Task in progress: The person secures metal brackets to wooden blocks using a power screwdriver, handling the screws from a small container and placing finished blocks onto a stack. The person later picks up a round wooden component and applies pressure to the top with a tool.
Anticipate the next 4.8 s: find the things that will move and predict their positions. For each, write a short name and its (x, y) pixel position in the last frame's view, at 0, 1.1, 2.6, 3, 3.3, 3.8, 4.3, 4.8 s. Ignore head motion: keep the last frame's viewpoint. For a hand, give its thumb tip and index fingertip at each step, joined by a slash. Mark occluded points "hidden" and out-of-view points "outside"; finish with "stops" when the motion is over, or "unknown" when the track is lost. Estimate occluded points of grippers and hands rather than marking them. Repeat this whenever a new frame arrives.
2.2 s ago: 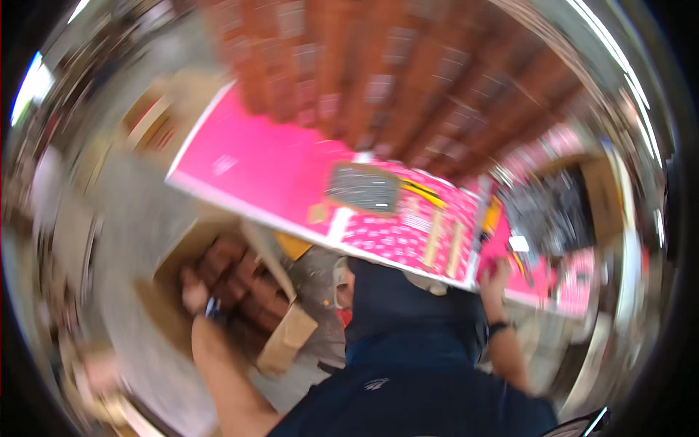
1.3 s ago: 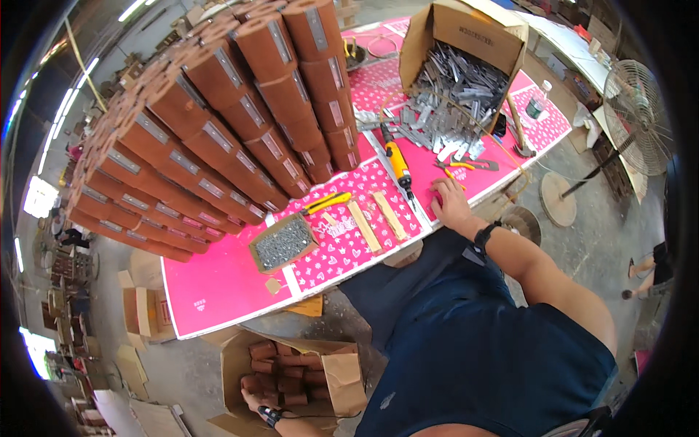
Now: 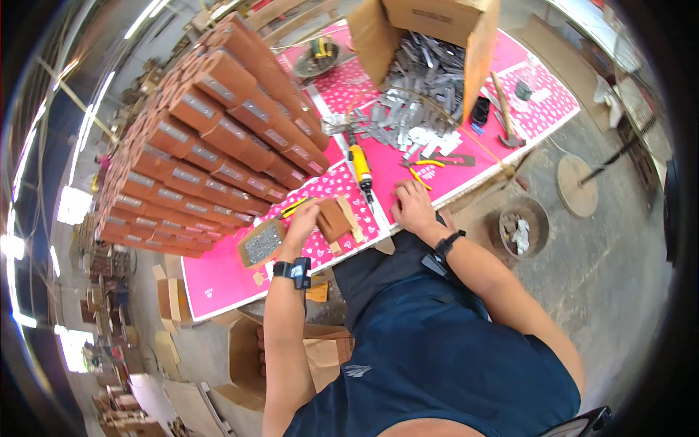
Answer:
yellow power screwdriver: (360, 167) (367, 172) (430, 177) (415, 175) (405, 184) (406, 187) (403, 182) (400, 178)
flat metal bracket: hidden hidden (362, 158) (321, 202) (328, 210) (333, 216) (332, 216) (327, 216)
left hand: (318, 203)/(328, 198) (361, 208)/(337, 195) (367, 166)/(357, 151) (326, 206)/(319, 192) (332, 208)/(324, 197) (342, 216)/(335, 205) (351, 242)/(333, 206) (275, 236)/(267, 234)
right hand: (396, 200)/(397, 190) (375, 159)/(385, 143) (417, 197)/(416, 179) (408, 198)/(405, 182) (407, 201)/(403, 187) (408, 200)/(406, 190) (405, 201)/(403, 188) (411, 195)/(407, 181)

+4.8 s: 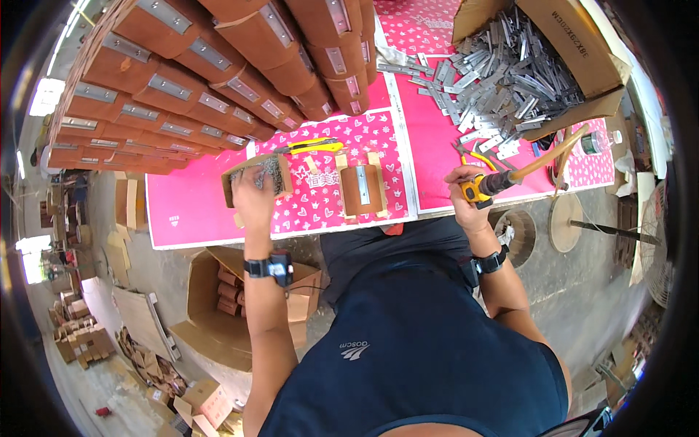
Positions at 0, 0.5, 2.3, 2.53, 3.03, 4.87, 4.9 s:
yellow power screwdriver: (481, 189) (476, 187) (446, 173) (420, 174) (400, 165) (441, 178) (440, 178)
small silver screw: hidden hidden (377, 218) (366, 198) hidden hidden hidden
left hand: (269, 172)/(258, 166) (266, 179)/(261, 177) (375, 222)/(373, 214) (367, 202)/(365, 194) (373, 201)/(360, 182) (252, 170)/(248, 171) (251, 171)/(247, 172)
right hand: (453, 183)/(457, 169) (449, 181)/(454, 168) (404, 185)/(401, 167) (381, 181)/(379, 162) (366, 176)/(363, 158) (415, 180)/(417, 167) (415, 179)/(417, 167)

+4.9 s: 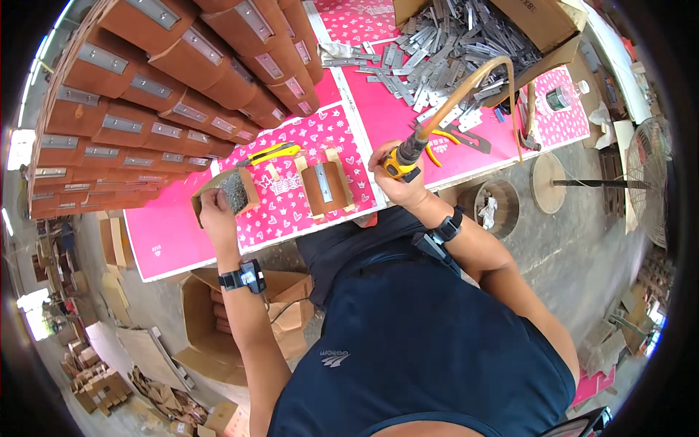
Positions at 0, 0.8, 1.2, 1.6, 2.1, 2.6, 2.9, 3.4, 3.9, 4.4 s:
yellow power screwdriver: (402, 162) (401, 157) (401, 136) (387, 140) (367, 140) (345, 133) (343, 134) (338, 136) (422, 150) (448, 174)
small silver screw: hidden hidden (310, 202) (330, 203) (323, 186) (318, 168) (318, 170) hidden hidden hidden
left hand: (219, 189)/(216, 190) (226, 196)/(223, 188) (308, 203)/(310, 196) (327, 204)/(327, 199) (323, 190)/(321, 182) (321, 175)/(318, 165) (326, 176)/(320, 165) (338, 181)/(311, 157) (353, 200)/(327, 152) (325, 214)/(298, 165)
right hand: (377, 168)/(376, 155) (375, 163)/(375, 152) (362, 147)/(360, 125) (353, 155)/(347, 133) (330, 154)/(326, 135) (314, 148)/(308, 129) (315, 151)/(309, 132) (311, 152)/(310, 143) (389, 153)/(391, 139) (421, 166)/(425, 156)

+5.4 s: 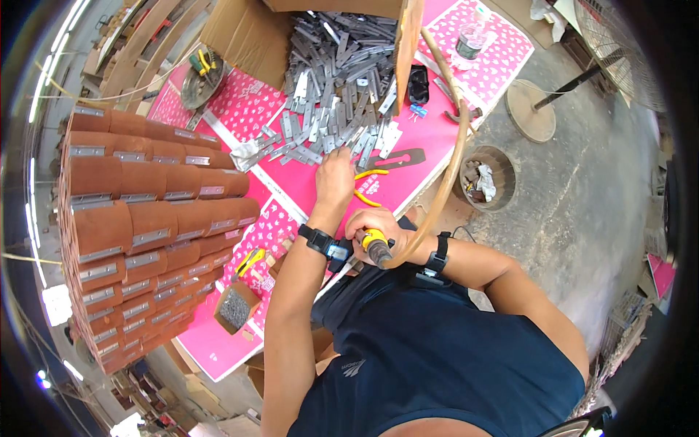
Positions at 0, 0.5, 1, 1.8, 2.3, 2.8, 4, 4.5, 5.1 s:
brown cylindrical wooden block: (295, 274) (296, 274) (296, 274) (296, 274) (289, 281) (270, 299) stops
yellow power screwdriver: (375, 244) (377, 229) (372, 225) (373, 218) (376, 216) (409, 173) (306, 245) (287, 256) (287, 264)
flat metal bracket: hidden (278, 217) (266, 276) (282, 277) (279, 285) (272, 289) stops
left hand: (351, 161)/(347, 150) (290, 218)/(274, 195) (276, 263)/(260, 251) (295, 263)/(276, 249) (315, 288)/(277, 255) (244, 296)/(239, 295) (306, 288)/(305, 285) (312, 288)/(310, 282) (313, 289)/(309, 283)
right hand: (353, 257)/(350, 234) (353, 232)/(352, 221) (352, 231)/(345, 222) (350, 226)/(345, 216) (353, 224)/(347, 214) (367, 195)/(366, 186) (291, 264)/(279, 249) (275, 274)/(261, 262) (277, 280)/(263, 270)

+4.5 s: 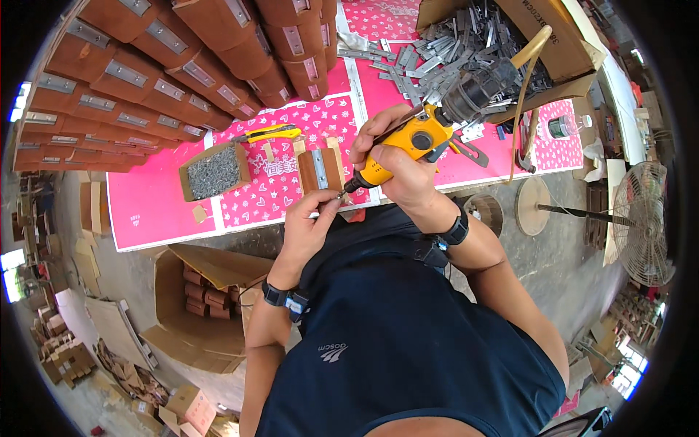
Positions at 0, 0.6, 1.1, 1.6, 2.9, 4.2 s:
brown cylindrical wooden block: (320, 173) (320, 173) (320, 173) (308, 182) (323, 176) (323, 176)
yellow power screwdriver: (415, 138) (406, 145) (343, 147) (348, 143) (406, 161) (401, 130)
left hand: (336, 199)/(336, 192) (338, 200)/(337, 192) (322, 179)/(318, 170) (339, 194)/(313, 161) (230, 164)/(224, 163) (317, 189)/(320, 177)
right hand: (375, 147)/(375, 124) (367, 155)/(366, 133) (313, 161)/(310, 144) (314, 157)/(314, 143) (381, 165)/(385, 154) (361, 142)/(361, 117)

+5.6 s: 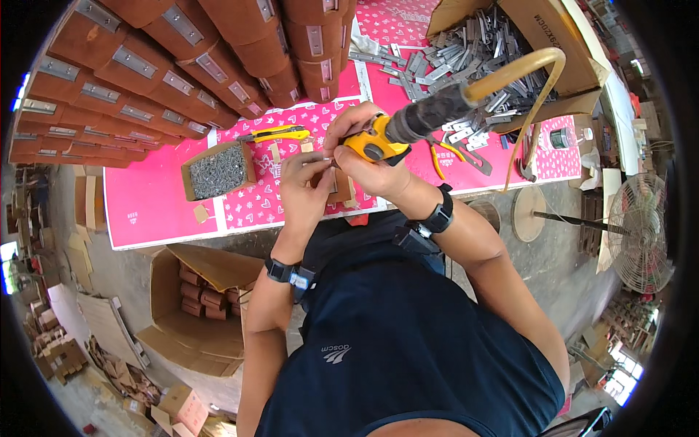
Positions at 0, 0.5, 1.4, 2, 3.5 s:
brown cylindrical wooden block: (336, 186) (329, 175) (327, 175) (330, 175) (333, 177)
yellow power screwdriver: (378, 141) (369, 127) (402, 135) (396, 154) (450, 165)
flat metal bracket: (332, 181) (326, 163) (324, 164) (325, 163) hidden
left hand: (330, 168)/(328, 160) (334, 168)/(326, 152) (335, 172)/(320, 151) (331, 170)/(321, 151) (342, 199)/(340, 144)
right hand: (340, 147)/(342, 126) (333, 136)/(335, 118) (360, 137)/(367, 118) (355, 149)/(362, 135) (417, 160)/(424, 149)

